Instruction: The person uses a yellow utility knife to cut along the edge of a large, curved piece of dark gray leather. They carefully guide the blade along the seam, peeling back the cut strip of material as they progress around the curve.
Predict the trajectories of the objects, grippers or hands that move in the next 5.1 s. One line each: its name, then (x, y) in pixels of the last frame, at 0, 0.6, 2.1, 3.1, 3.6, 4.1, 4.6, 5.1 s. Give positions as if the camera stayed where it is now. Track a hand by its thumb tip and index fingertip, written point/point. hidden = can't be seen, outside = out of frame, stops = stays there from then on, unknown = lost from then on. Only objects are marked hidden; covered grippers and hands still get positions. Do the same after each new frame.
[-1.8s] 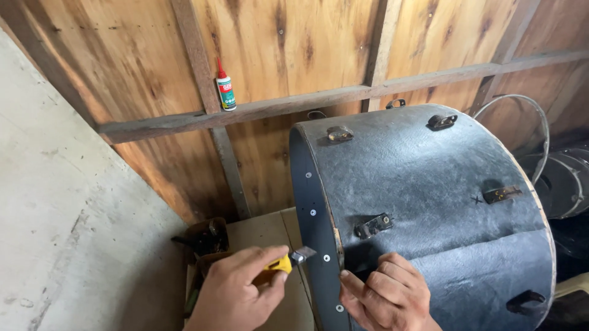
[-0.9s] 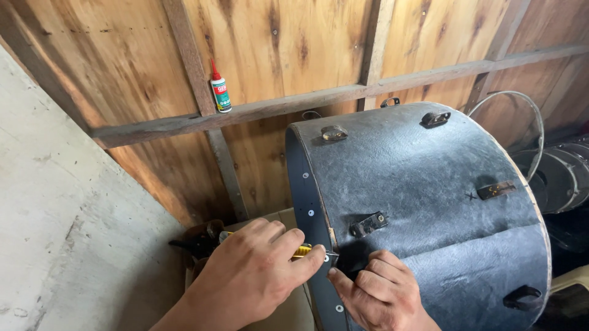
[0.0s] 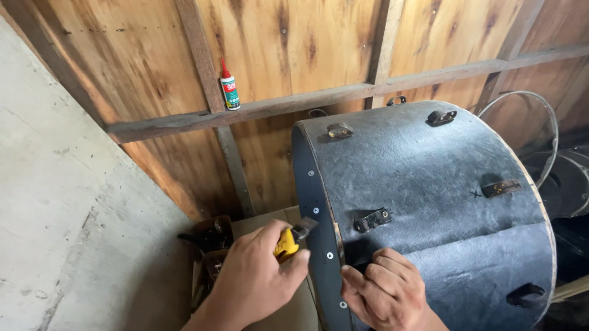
yellow utility knife: (286, 245) (327, 250) (321, 245) (318, 254) (307, 256) (332, 252) (329, 260) (323, 264)
dark gray leather-covered drum shell: (428, 211) (428, 211) (413, 210) (407, 210) (407, 207) stops
thin gray leather strip: (342, 257) (347, 262) (356, 251) (352, 258) (364, 255) (355, 253) (347, 254) (346, 256)
left hand: (303, 252)/(289, 242) (342, 249)/(317, 268) (325, 257)/(318, 228) (317, 268)/(314, 227) (312, 267)/(304, 233) (359, 255)/(328, 275) (344, 263)/(328, 278) (341, 266)/(330, 281)
right hand: (344, 275)/(345, 269) (339, 279)/(343, 272) (362, 260)/(371, 260) (355, 270)/(360, 273) (373, 264)/(381, 267) (353, 281)/(353, 274) (365, 230)/(362, 215) (360, 219)/(357, 205)

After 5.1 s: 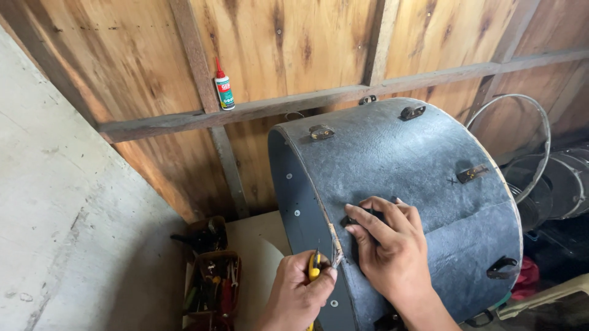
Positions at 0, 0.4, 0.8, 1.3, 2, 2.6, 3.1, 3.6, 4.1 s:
yellow utility knife: (314, 268) (266, 250) (271, 263) (270, 267) (265, 280) (258, 255) (238, 243) (276, 301) (288, 288)
dark gray leather-covered drum shell: (398, 208) (383, 213) (384, 216) (395, 207) (391, 223) (390, 235) (387, 228) (380, 219) (383, 217)
thin gray leather strip: (337, 259) (289, 237) (289, 245) (290, 250) (285, 255) (287, 243) (278, 231) (272, 231) (273, 231)
left hand: (332, 270)/(320, 285) (286, 248)/(281, 267) (290, 256)/(294, 271) (287, 270)/(290, 278) (280, 273)/(281, 276) (278, 247)/(278, 263) (259, 252)/(255, 242) (280, 330)/(260, 279) (299, 314)/(275, 279)
right hand: (351, 222)/(348, 208) (311, 214)/(313, 190) (312, 215)/(306, 200) (318, 216)/(312, 201) (314, 217)/(304, 206) (316, 225)/(308, 213) (273, 243)/(282, 236) stops

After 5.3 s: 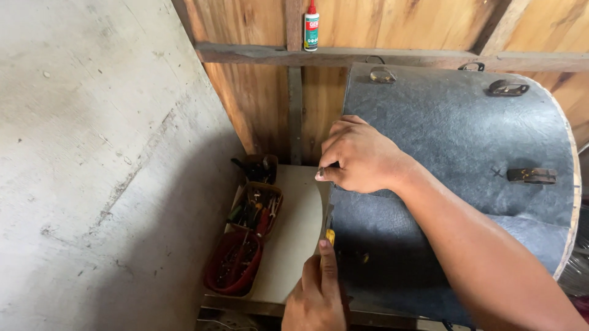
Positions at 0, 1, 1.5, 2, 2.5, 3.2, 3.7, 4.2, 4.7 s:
yellow utility knife: (329, 237) (305, 273) (297, 174) (287, 188) (280, 194) (250, 242) (247, 207) (276, 267) (315, 247)
dark gray leather-covered drum shell: (451, 188) (443, 187) (441, 187) (443, 187) (441, 188) (439, 190) stops
thin gray leather strip: (321, 172) (321, 175) (316, 174) (328, 175) (326, 181) (309, 233) (298, 213) (306, 212) (297, 195)
left hand: (325, 272)/(322, 241) (309, 285)/(297, 256) (341, 179)/(321, 173) (328, 179)/(309, 184) (317, 188)/(299, 192) (286, 240)/(269, 242) (281, 210)/(266, 213) (282, 277)/(276, 257) (315, 277)/(310, 244)
right hand: (318, 180)/(325, 177) (315, 178)/(321, 178) (313, 177)/(315, 173) (311, 155)/(328, 167) (314, 157)/(314, 163) (319, 161)/(312, 163) (315, 219)/(314, 192) (307, 213)/(308, 213) (301, 205)/(328, 198)

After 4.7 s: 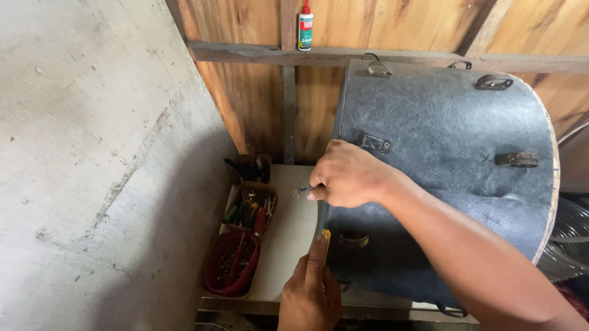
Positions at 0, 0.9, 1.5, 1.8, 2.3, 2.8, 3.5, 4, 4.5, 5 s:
yellow utility knife: (325, 239) (329, 242) (327, 256) (324, 265) (302, 280) (287, 200) (276, 204) (273, 210) (313, 261) (321, 247)
thin gray leather strip: (305, 189) (304, 191) (303, 190) (303, 190) (304, 196) (307, 203) (299, 214) (300, 211) (295, 195) (296, 197)
left hand: (326, 269)/(320, 236) (330, 279)/(328, 246) (322, 289)/(325, 262) (319, 295)/(323, 271) (309, 291)/(301, 263) (332, 203)/(312, 200) (319, 214)/(299, 212) (308, 213)/(296, 214) (318, 280)/(306, 248) (325, 269)/(311, 238)
right hand: (308, 199)/(336, 191) (307, 199)/(335, 194) (307, 198)/(335, 194) (308, 198)/(334, 195) (309, 201)/(326, 200) (305, 203)/(324, 198) (306, 173)/(298, 168) (318, 222)/(323, 211) (305, 202)/(333, 199) (304, 203)/(332, 201)

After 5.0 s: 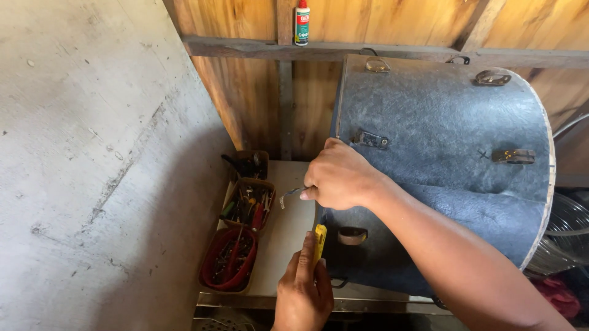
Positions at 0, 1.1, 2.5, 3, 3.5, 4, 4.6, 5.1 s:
yellow utility knife: (318, 242) (323, 249) (285, 198) (283, 195) (248, 230) (259, 249) (291, 257) (304, 219)
dark gray leather-covered drum shell: (438, 176) (438, 174) (442, 175) (440, 171) (431, 175) (434, 177) (432, 180) (457, 195)
thin gray leather strip: (294, 191) (293, 191) (296, 186) (300, 191) (296, 245) (299, 256) (310, 255) (321, 226)
left hand: (322, 263)/(308, 233) (323, 275)/(315, 250) (319, 196)/(310, 202) (307, 202)/(300, 203) (269, 239)/(261, 240) (281, 256)/(276, 257) (311, 265)/(313, 263) (327, 230)/(327, 230)
right hand: (302, 198)/(330, 196) (299, 197)/(327, 193) (292, 201)/(313, 197) (304, 156)/(290, 161) (303, 166)/(296, 165) (354, 205)/(350, 192) (483, 289)/(477, 291) (560, 236)/(550, 236)

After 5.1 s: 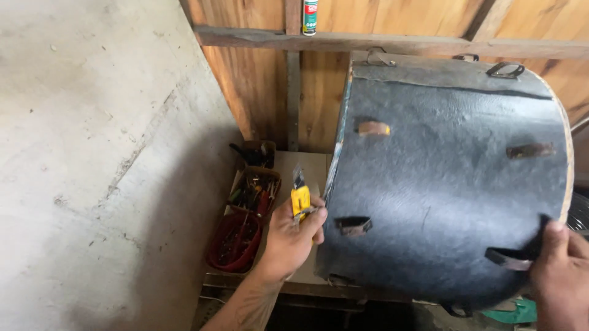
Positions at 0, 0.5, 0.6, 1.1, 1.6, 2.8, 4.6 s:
yellow utility knife: (301, 201) (312, 215) (305, 210) (241, 148) (268, 262) (343, 192) hidden
dark gray leather-covered drum shell: (448, 179) (422, 187) (422, 187) (422, 187) (422, 187) (456, 172) (439, 167)
thin gray leather strip: (318, 208) (335, 205) (331, 192) (297, 155) (326, 183) (314, 171) (312, 173)
left hand: (323, 212)/(323, 212) (329, 223)/(327, 230) (321, 215)/(321, 219) (273, 165)/(266, 164) (262, 282)/(268, 264) (346, 241)/(342, 199) unknown

